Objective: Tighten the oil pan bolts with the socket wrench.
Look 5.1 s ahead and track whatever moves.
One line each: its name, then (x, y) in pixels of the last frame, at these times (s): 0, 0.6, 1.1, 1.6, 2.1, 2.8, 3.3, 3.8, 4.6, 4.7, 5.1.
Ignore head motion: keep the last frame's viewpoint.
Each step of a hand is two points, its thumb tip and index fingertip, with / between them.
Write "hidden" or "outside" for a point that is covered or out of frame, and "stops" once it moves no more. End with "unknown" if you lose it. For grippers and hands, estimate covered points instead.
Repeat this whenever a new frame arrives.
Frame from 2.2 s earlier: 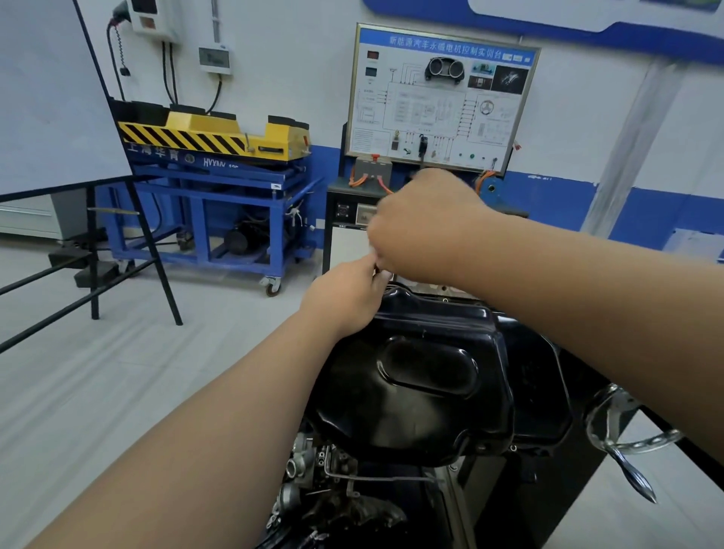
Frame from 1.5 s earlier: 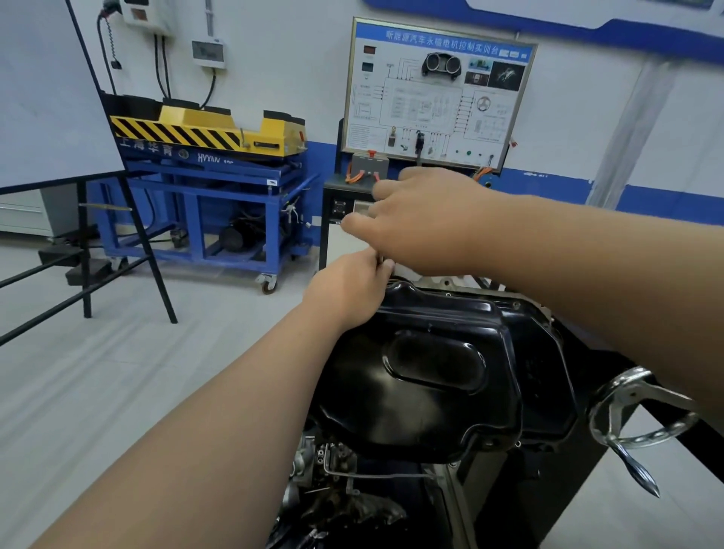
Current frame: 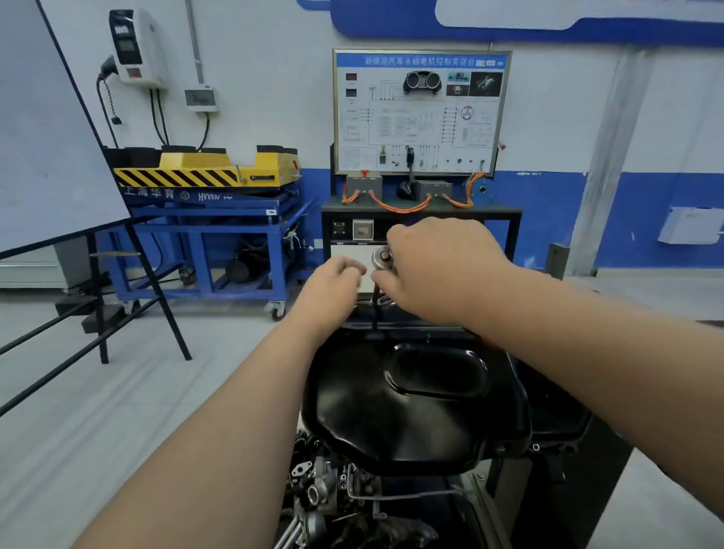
socket wrench with red handle: (385, 260) (456, 302) (451, 328) (453, 333) outside outside outside outside outside stops
left hand: (350, 278)/(366, 274) (356, 263)/(358, 267) (346, 273)/(370, 284) (367, 272)/(373, 272) (557, 309)/(567, 318) (556, 322)/(566, 324) (550, 317)/(566, 324) (555, 320)/(569, 321) (544, 303)/(569, 323) (544, 305)/(569, 324) (550, 312)/(566, 331)
right hand: (367, 260)/(403, 258) (464, 249)/(461, 254) (448, 269)/(444, 275) (445, 271)/(440, 277) outside/(723, 318) (719, 329)/(694, 340) (712, 325)/(690, 328) (717, 330)/(687, 333) (714, 308)/(693, 313) (708, 309)/(689, 314) (713, 316)/(691, 317)

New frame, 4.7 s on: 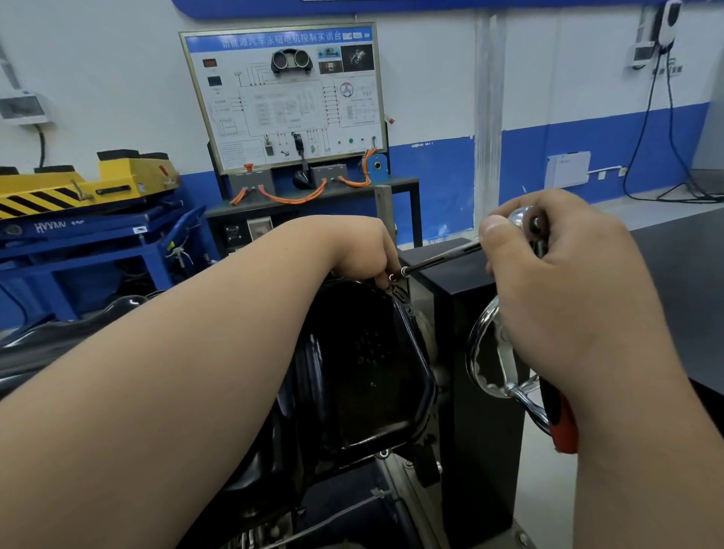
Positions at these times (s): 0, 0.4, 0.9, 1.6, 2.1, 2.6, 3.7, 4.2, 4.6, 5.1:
socket wrench with red handle: (536, 294) (539, 297) (510, 294) (544, 308) (533, 237) (552, 235) (492, 333) (440, 285) (449, 269) (528, 262)
small silver oil pan bolt: (394, 277) (397, 286) (394, 282) hidden hidden hidden hidden hidden hidden (374, 286)
left hand: (371, 265)/(402, 282) (379, 272)/(404, 291) (379, 274)/(402, 281) (412, 285)/(408, 284) (409, 282)/(413, 288) (415, 275)/(410, 280) (414, 281)/(398, 290) (403, 278)/(390, 276) (429, 269)/(408, 257) (450, 243)/(447, 245)
right hand: (492, 211)/(480, 228) (495, 220)/(482, 231) (459, 241)/(457, 244) (455, 209)/(470, 226) (475, 247)/(527, 241) (499, 235)/(538, 232) (401, 270)/(527, 261) (404, 201)/(501, 204) (435, 193)/(540, 218) (432, 208)/(509, 195)

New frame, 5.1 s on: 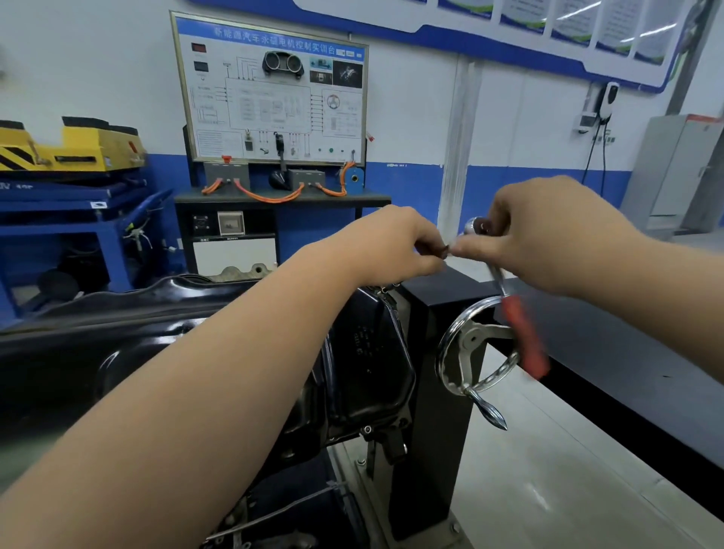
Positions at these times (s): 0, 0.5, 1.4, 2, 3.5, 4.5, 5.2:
socket wrench with red handle: (501, 285) (475, 290) (478, 238) (489, 237) (460, 289) (434, 279) (467, 238)
left hand: (446, 265)/(444, 266) (450, 241)/(436, 258) (451, 256)/(446, 258) (458, 254)/(437, 261) (455, 255)/(438, 257) (439, 245)/(427, 253) (447, 256)/(421, 264)
right hand: (445, 240)/(494, 237) (434, 224)/(489, 236) (453, 244)/(469, 228) (450, 231)/(485, 224) (439, 217)/(464, 204) (427, 210)/(487, 244) (446, 248)/(455, 220)

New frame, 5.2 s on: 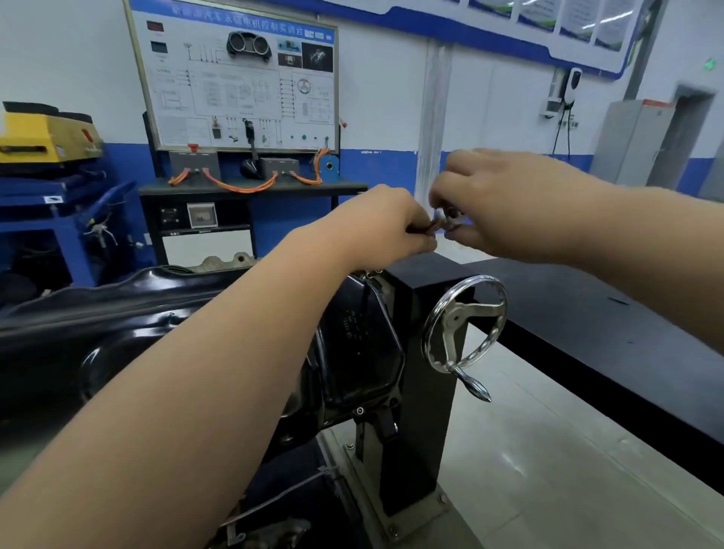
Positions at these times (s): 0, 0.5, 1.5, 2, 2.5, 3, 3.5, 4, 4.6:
socket wrench with red handle: (452, 217) (482, 262) (478, 265) (429, 216) (443, 212) (475, 264) (426, 274) (429, 275) (448, 233)
left hand: (433, 237)/(408, 245) (433, 238)/(416, 235) (421, 246)/(409, 248) (425, 243)/(410, 253) (425, 250)/(414, 250) (427, 253)/(409, 244) (418, 248)/(402, 246) (415, 245)/(402, 249) (418, 251)/(414, 256)
right hand: (433, 228)/(441, 200) (420, 223)/(469, 216) (422, 226)/(467, 227) (420, 222)/(427, 200) (429, 226)/(453, 207) (416, 224)/(471, 222) (411, 208)/(478, 225) (412, 218)/(478, 229) (426, 249)/(450, 215)

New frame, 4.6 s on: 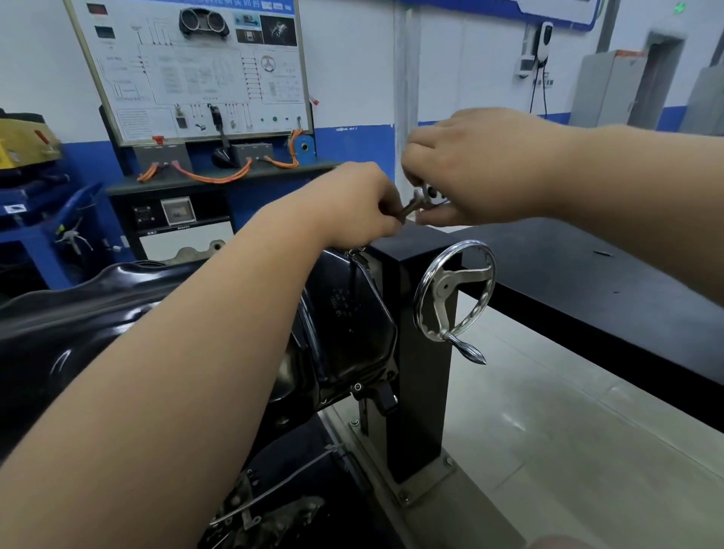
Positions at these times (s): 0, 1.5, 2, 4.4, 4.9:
socket wrench with red handle: (428, 197) (403, 184) (411, 177) (410, 254) (463, 225)
left hand: (399, 219)/(395, 225) (391, 224)/(393, 230) (392, 215)/(383, 214) (399, 217)/(390, 215) (294, 225)/(309, 205)
right hand: (406, 214)/(428, 177) (399, 194)/(396, 165) (402, 194)/(390, 158) (379, 254)/(384, 245) (449, 196)/(443, 172)

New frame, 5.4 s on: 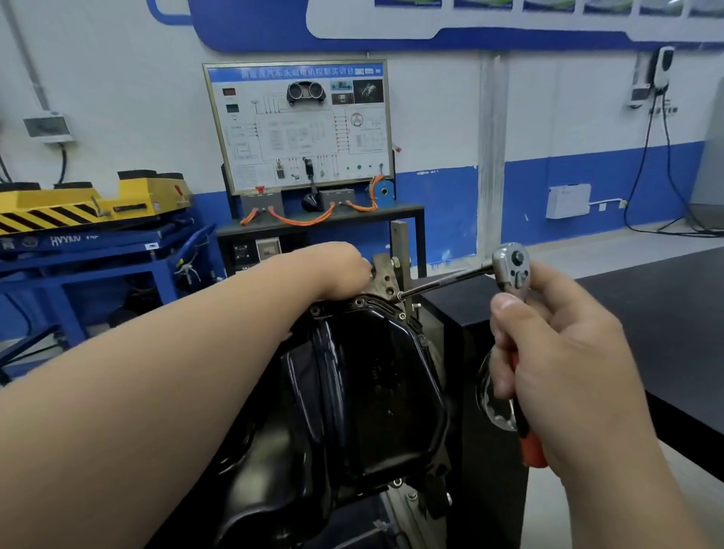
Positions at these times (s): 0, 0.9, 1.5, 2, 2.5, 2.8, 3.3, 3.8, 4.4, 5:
socket wrench with red handle: (515, 323) (485, 335) (490, 337) (496, 349) (492, 342) (496, 315) (479, 299) (472, 283) (391, 282) (366, 261)
left hand: (356, 263)/(352, 273) (345, 280)/(355, 282) (354, 287)/(355, 304) (354, 293)/(366, 300) (362, 292)/(368, 298) (360, 291)/(370, 300) (353, 301)/(373, 299) (353, 302)/(372, 298) (353, 299)/(359, 302) (353, 297)/(373, 299)
right hand: (496, 294)/(485, 297) (469, 300)/(455, 289) (473, 300)/(456, 288) (459, 269)/(446, 272) (446, 285)/(447, 291) (455, 272)/(449, 278) (435, 263)/(431, 273) (429, 252)/(425, 262) (353, 287)/(357, 280) (352, 214)/(361, 218)

